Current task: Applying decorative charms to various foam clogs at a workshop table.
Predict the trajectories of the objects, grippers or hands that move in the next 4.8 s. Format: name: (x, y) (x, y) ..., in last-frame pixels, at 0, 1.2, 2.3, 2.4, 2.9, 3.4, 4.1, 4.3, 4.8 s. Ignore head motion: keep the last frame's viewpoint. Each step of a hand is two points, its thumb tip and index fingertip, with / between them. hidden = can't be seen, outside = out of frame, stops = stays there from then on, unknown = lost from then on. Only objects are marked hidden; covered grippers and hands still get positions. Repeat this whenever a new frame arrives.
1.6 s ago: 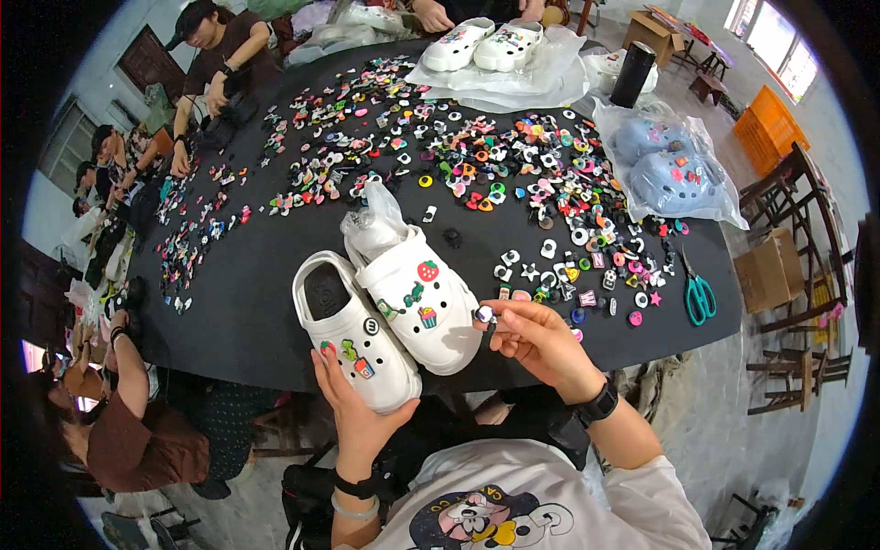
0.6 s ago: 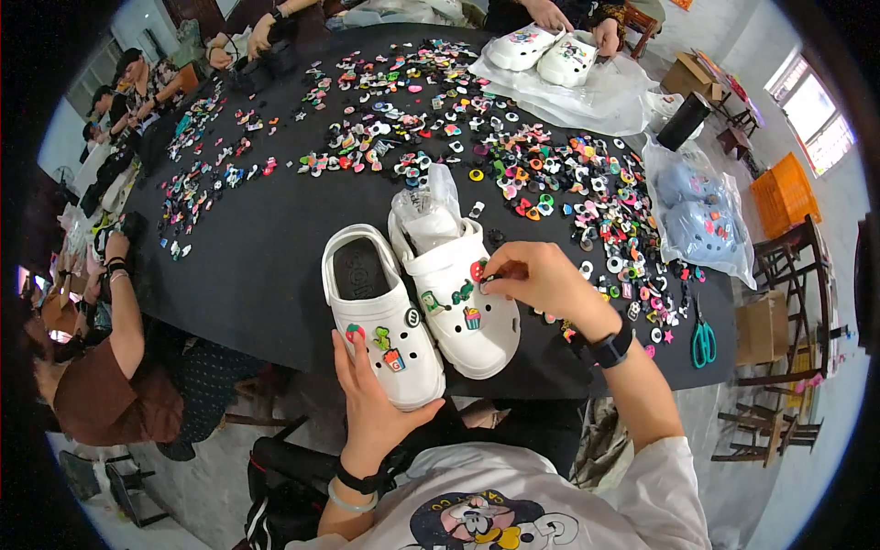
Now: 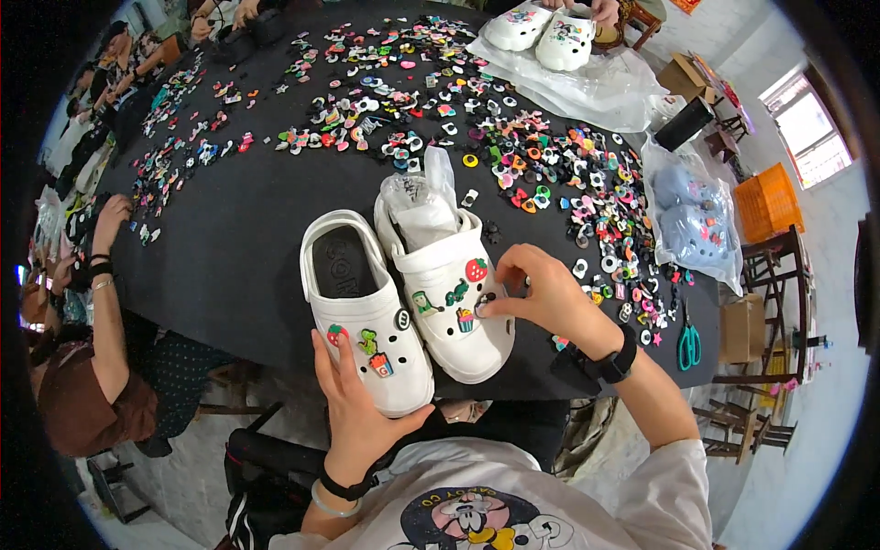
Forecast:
black and white cartoon charm: (485, 304) (466, 308) (483, 305) stops
Eiffel Tower charm: hidden hidden (593, 318) (584, 322) (578, 331) (545, 345) (489, 374) (462, 381) (402, 363)
left hand: (422, 408)/(336, 334) (412, 410)/(329, 339) (403, 401)/(327, 332) (402, 400)/(325, 333) (413, 405)/(332, 333) unknown
right hand: (489, 303)/(504, 280) (461, 318)/(480, 268) (585, 325)/(596, 318) (580, 328)/(594, 323) (574, 335)/(589, 331) (539, 357)/(547, 334) (491, 381)/(494, 352) (468, 391)/(469, 368) (414, 376)/(413, 354)

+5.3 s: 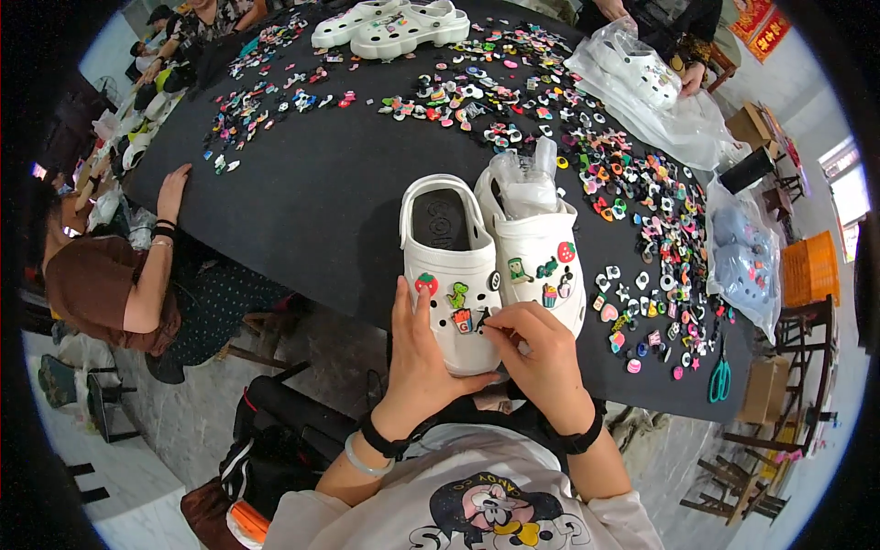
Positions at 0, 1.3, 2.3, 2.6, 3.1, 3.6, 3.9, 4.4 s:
round pink striped charm: (633, 366) (633, 366) (633, 366) (630, 364) (645, 370) (617, 334) stops
left hand: (491, 375)/(422, 287) (447, 355)/(430, 300) (426, 331)/(432, 306) (423, 332)/(429, 304) (418, 331)/(420, 300) (422, 331)/(424, 302) stops
right hand: (492, 334)/(495, 324) (572, 372)/(590, 374) (642, 390)/(650, 397) (624, 376)/(636, 367) (646, 374)/(651, 376) (622, 334)/(626, 337) (633, 337)/(634, 335) (643, 358)/(651, 343)

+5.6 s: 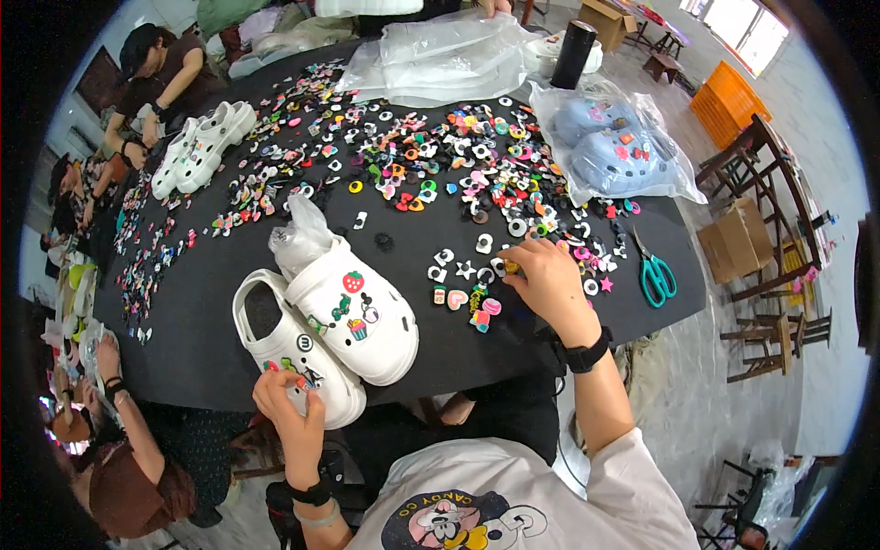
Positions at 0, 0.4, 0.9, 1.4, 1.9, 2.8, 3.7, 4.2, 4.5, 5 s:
round red and white charm: (485, 275) (485, 275) (485, 275) (485, 275) (484, 273) (483, 272) (463, 263) (481, 270) stops
right hand: (509, 277)/(507, 259) (517, 289)/(516, 273) (515, 264)/(512, 256) (518, 253)/(515, 246) (496, 277)/(494, 266) (496, 267)/(498, 265) (474, 269)/(473, 260) (489, 261)/(484, 247) (533, 313)/(530, 305) (562, 329)/(558, 322)

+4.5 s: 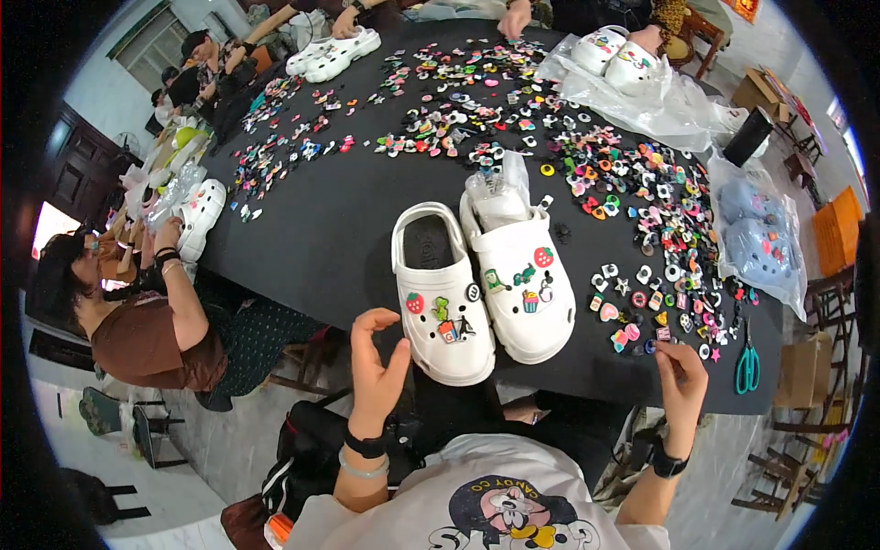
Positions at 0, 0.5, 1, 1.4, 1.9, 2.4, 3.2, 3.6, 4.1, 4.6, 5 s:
pair of white foam clogs: (484, 283) (481, 286) (488, 284) (483, 285) (324, 229) (311, 217) (298, 225) stops
left hand: (406, 341)/(391, 315) (451, 282)/(456, 258) (473, 269)/(480, 234) (479, 268)/(477, 259) (262, 215)/(290, 215) (261, 200)/(288, 197) (468, 314)/(456, 270) (516, 322)/(514, 285) (509, 326)/(507, 291) (525, 343)/(526, 307) (528, 348)/(527, 313)
right hand: (660, 354)/(660, 346) (670, 378)/(669, 371) (677, 389)/(677, 384) (673, 394)/(673, 389) (674, 381)/(672, 377) (682, 419)/(684, 412) (640, 489)/(646, 483) (611, 483)/(616, 482) (695, 442)/(703, 443) (797, 258)/(790, 268) (805, 248)/(801, 256)

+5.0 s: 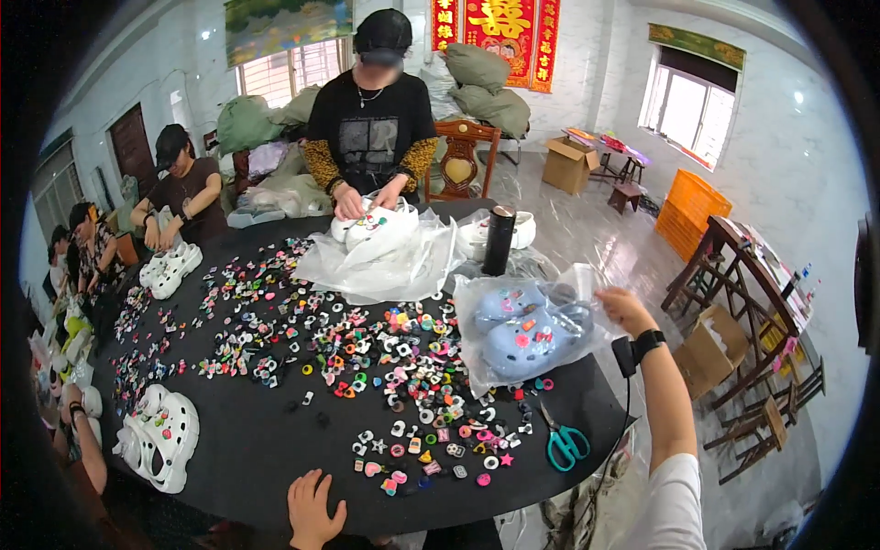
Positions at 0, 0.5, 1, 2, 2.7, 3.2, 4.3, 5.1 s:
pair of blue foam clogs: (528, 330) (567, 399) (257, 510) (283, 479) (311, 547) (319, 522) (285, 467) (285, 467)
clear plastic shoe bag: (531, 327) (573, 386) (290, 508) (306, 486) (318, 528) (193, 520) outside outside
left hand: (341, 505)/(327, 480) (349, 496)/(335, 474) (274, 518)/(251, 480) (208, 464)/(212, 463) (230, 490)/(235, 485) (151, 488)/(156, 472) outside/(197, 534) outside
right hand: (595, 294)/(598, 302) (673, 221)/(667, 229) outside/(298, 536) (288, 495)/(290, 475) outside outside/(340, 534) outside outside

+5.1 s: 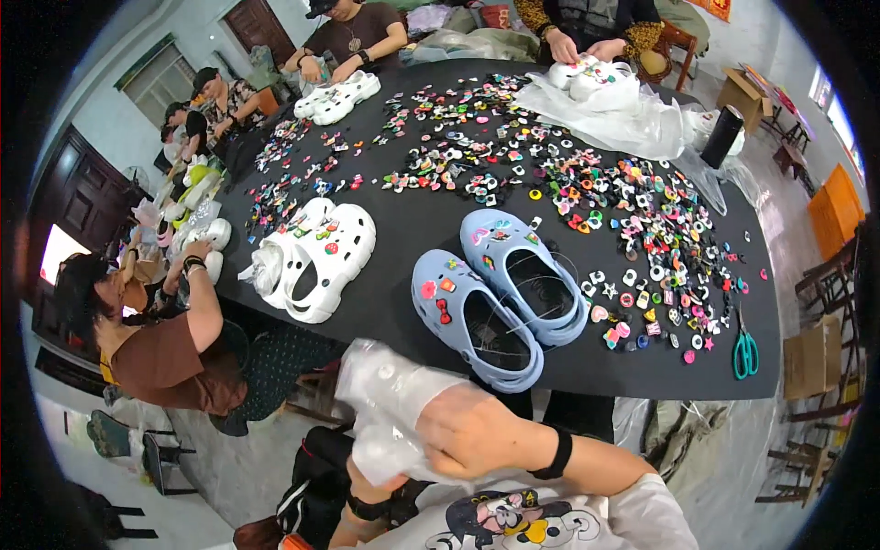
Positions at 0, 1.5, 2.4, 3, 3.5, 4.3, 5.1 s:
pair of blue foam clogs: (499, 296) (499, 296) (499, 278) (494, 270) (498, 280) (504, 286) (514, 291)
clear plastic shoe bag: (399, 412) (581, 408) (521, 381) (518, 356) (516, 360) (496, 332) (512, 354)
left hand: (417, 455)/(404, 415) (521, 378)/(523, 314) (486, 322)/(496, 287) (490, 340)/(502, 283) (492, 344)/(519, 300) (482, 348)/(499, 306) (511, 346)/(517, 333)
right hand: (432, 454)/(424, 428) (618, 434)/(616, 410) (557, 423)/(523, 397) (564, 361)/(527, 336) (504, 414)/(508, 366) (479, 378)/(477, 349) (607, 407)/(602, 389)

